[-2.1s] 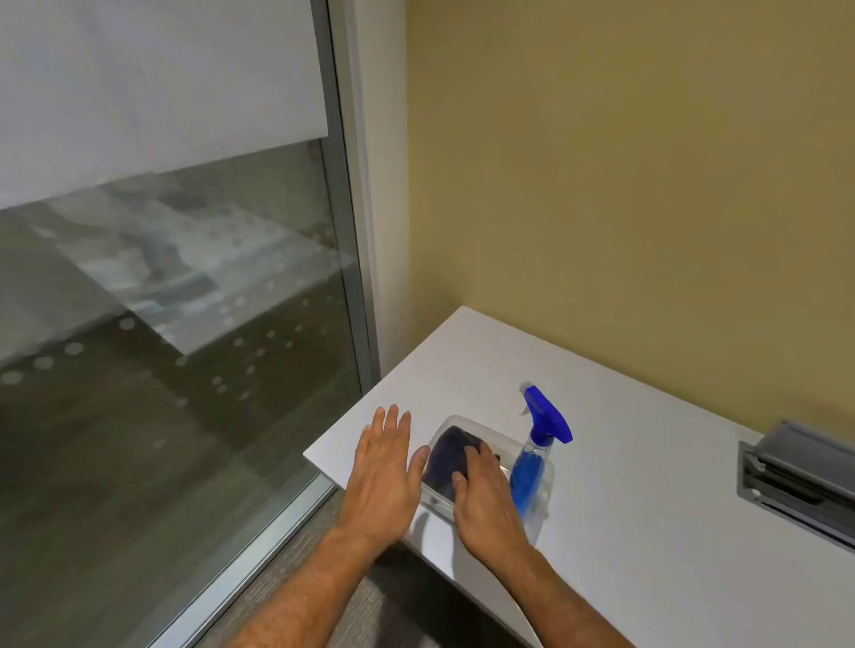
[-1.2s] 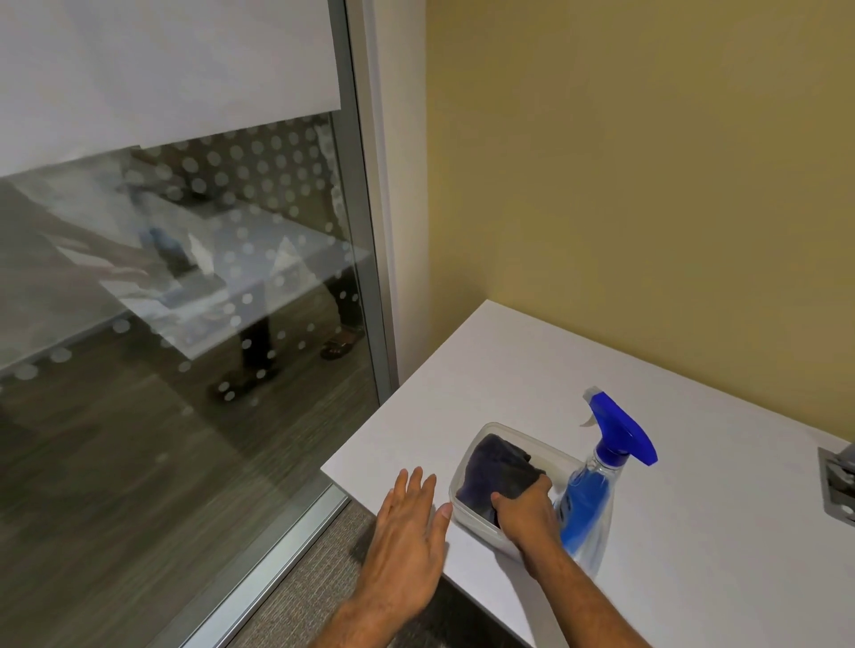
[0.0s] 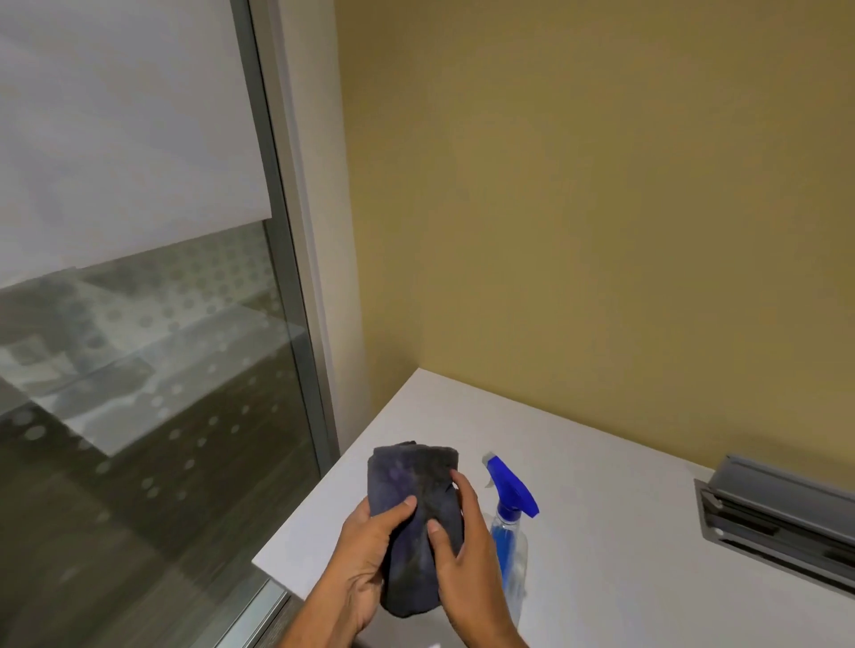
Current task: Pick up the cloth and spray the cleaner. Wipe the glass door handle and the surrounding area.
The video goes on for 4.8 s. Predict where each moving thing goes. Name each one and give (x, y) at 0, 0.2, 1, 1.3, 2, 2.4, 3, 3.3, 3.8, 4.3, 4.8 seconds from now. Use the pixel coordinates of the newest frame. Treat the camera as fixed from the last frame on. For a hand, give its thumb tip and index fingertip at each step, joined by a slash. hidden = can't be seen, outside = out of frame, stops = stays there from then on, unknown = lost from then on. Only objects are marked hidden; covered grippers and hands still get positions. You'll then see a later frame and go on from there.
dark grey cloth: (414, 524) (411, 504) (374, 443) (379, 437) (344, 407) (339, 405) (350, 423) (349, 429) (354, 430) (331, 445) outside
blue spray bottle: (505, 532) (505, 532) (480, 516) (466, 501) (480, 514) (475, 515) (484, 527) (491, 529) (496, 531) (500, 546) hidden
left hand: (420, 503)/(415, 500) (403, 482)/(396, 477) (367, 434)/(369, 425) (375, 427)/(378, 414) (324, 400)/(334, 387) (316, 399)/(329, 386) (328, 417)/(338, 405) (326, 423)/(337, 411) (332, 422)/(346, 412) (299, 416)/(341, 413) outside
right hand: (428, 520)/(443, 472) (454, 563)/(490, 548) (449, 471)/(452, 461) (425, 454)/(430, 456) (432, 468)/(439, 464) (430, 474)/(434, 473) (461, 484)/(468, 471) (469, 488)/(474, 477) (478, 512)/(501, 476) (362, 450)/(380, 403) outside

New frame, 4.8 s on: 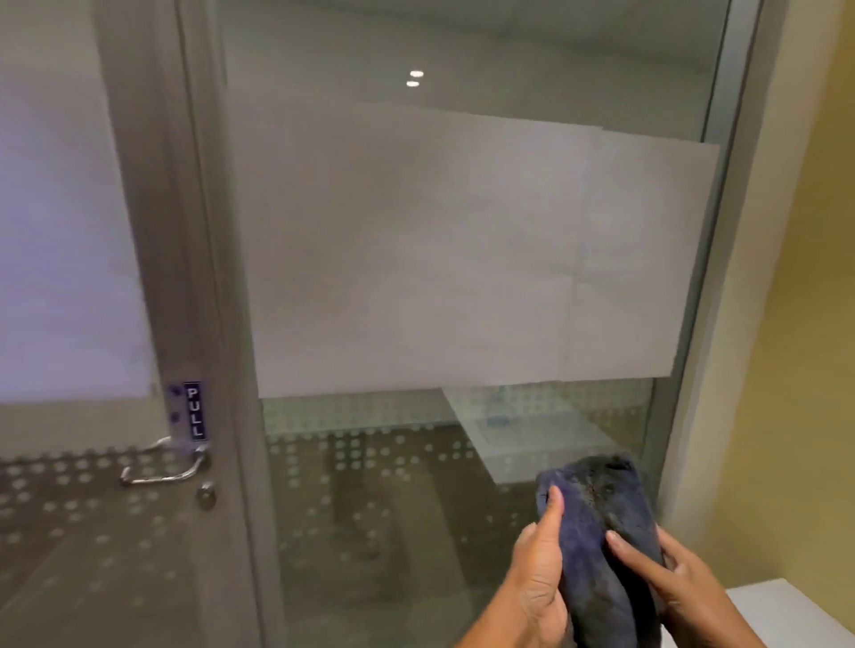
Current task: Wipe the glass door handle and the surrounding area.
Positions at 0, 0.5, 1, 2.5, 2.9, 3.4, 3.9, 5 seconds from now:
dark grey cloth: (601, 548) (321, 539) (120, 490) (170, 395) (173, 443) (171, 445) (181, 387) (139, 490)
left hand: (566, 494)/(593, 513) (300, 504)/(336, 516) (108, 459)/(117, 483) (116, 387)/(117, 351) stops
right hand: (603, 556)/(602, 525) (312, 535)/(317, 518) (114, 474)/(127, 475) (160, 421)/(166, 405) (158, 465)/(157, 445) (163, 463)/(160, 444) (173, 412)/(180, 399) (120, 468)/(120, 471)

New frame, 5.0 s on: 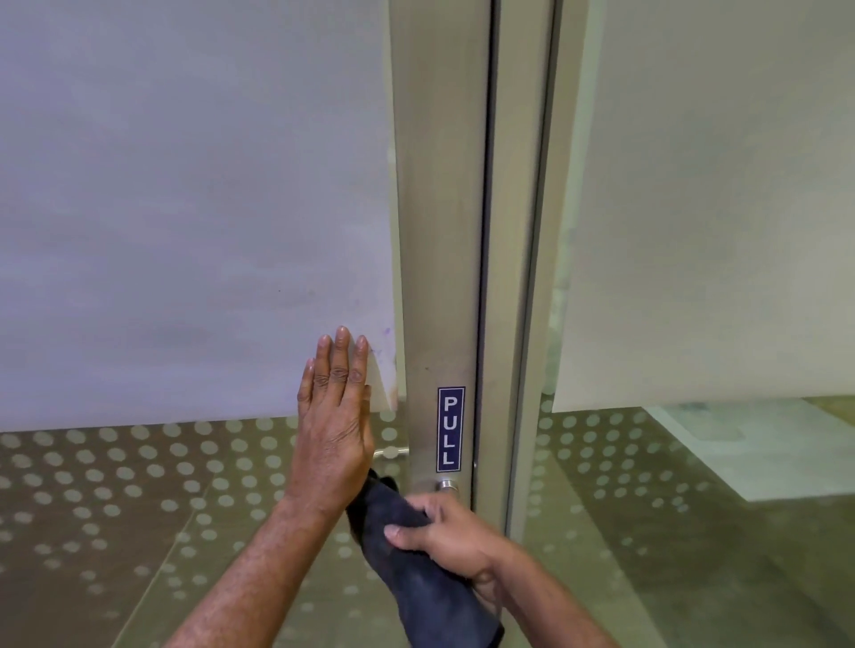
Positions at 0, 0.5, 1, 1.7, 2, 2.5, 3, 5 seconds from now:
dark grey cloth: (425, 575) (404, 515) (369, 536) (370, 525) (374, 519) (413, 572) (420, 531) (466, 578)
left hand: (348, 398)/(350, 337) (358, 388)/(352, 339) (367, 385)/(352, 338) (390, 385)/(352, 337) (392, 385)/(353, 336) (390, 384)/(352, 338) (390, 386)/(352, 338) (381, 399)/(353, 341)
right hand: (388, 535)/(381, 535) (386, 561)/(398, 515) (341, 603)/(356, 539) (371, 590)/(371, 520) (341, 530)/(369, 501) (358, 502)/(378, 511) (431, 564)/(421, 510) (468, 540)/(438, 537)

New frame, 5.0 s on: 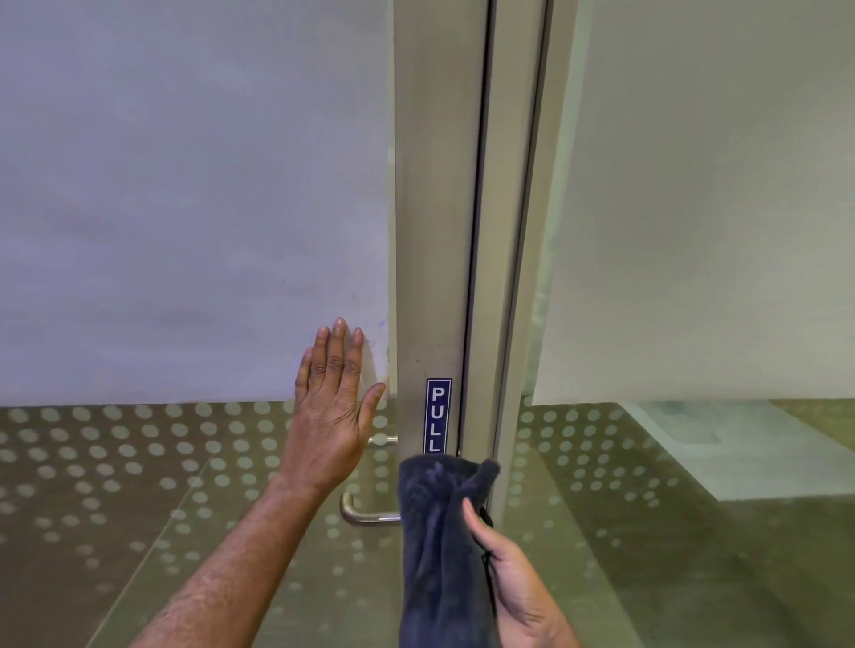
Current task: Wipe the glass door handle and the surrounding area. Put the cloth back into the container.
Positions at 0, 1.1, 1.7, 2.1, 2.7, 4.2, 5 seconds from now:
dark grey cloth: (445, 550) (483, 546) outside outside hidden outside outside
left hand: (373, 387)/(349, 332) (482, 486)/(466, 495) outside/(653, 500) outside unknown
right hand: (448, 516)/(421, 514) (520, 504)/(501, 492) outside/(750, 557) outside unknown

